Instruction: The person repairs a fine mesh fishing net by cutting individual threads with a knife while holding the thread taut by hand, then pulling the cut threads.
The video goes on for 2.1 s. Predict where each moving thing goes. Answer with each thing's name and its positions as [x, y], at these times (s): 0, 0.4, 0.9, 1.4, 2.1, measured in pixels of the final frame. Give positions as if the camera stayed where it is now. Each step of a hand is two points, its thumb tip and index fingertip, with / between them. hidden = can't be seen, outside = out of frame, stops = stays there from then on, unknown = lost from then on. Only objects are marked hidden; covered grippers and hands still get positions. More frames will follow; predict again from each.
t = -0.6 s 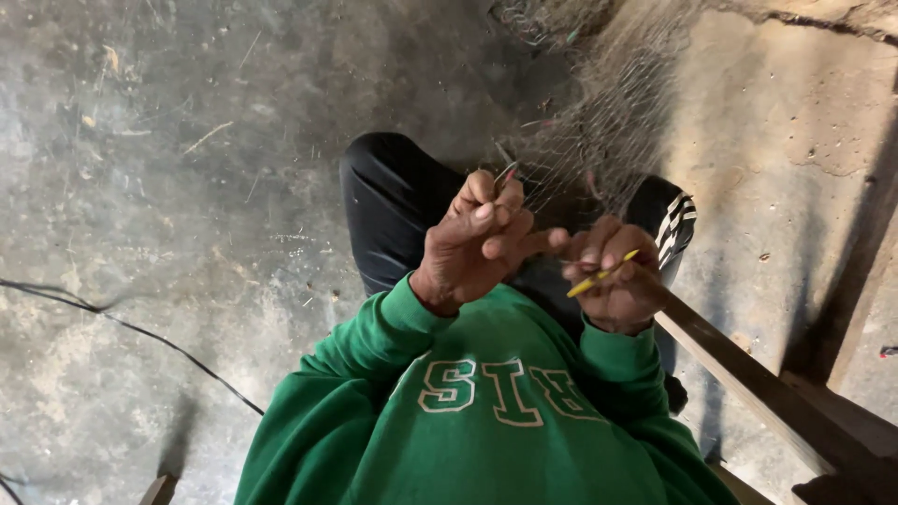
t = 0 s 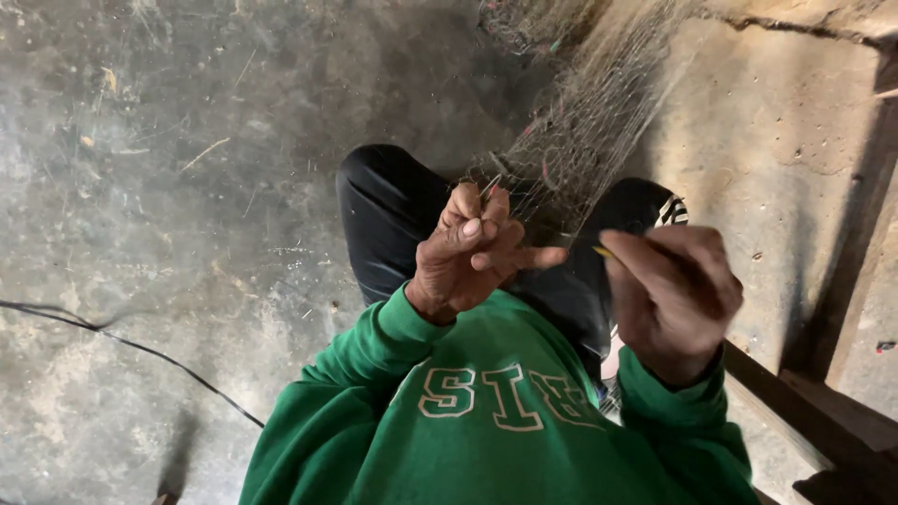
yellow netting tool: [603, 251] [566, 202] [522, 242] [574, 388] [540, 249]
fine mesh fishing net: [592, 115] [582, 112] [592, 104] [576, 113] [575, 109]
left hand: [481, 229]/[470, 229] [479, 238]/[466, 241] [502, 239]/[494, 225] [497, 228]/[482, 228] [526, 283]/[484, 243]
right hand: [615, 255]/[615, 238] [582, 194]/[591, 225] [544, 236]/[551, 221] [579, 370]/[574, 359] [547, 250]/[553, 250]

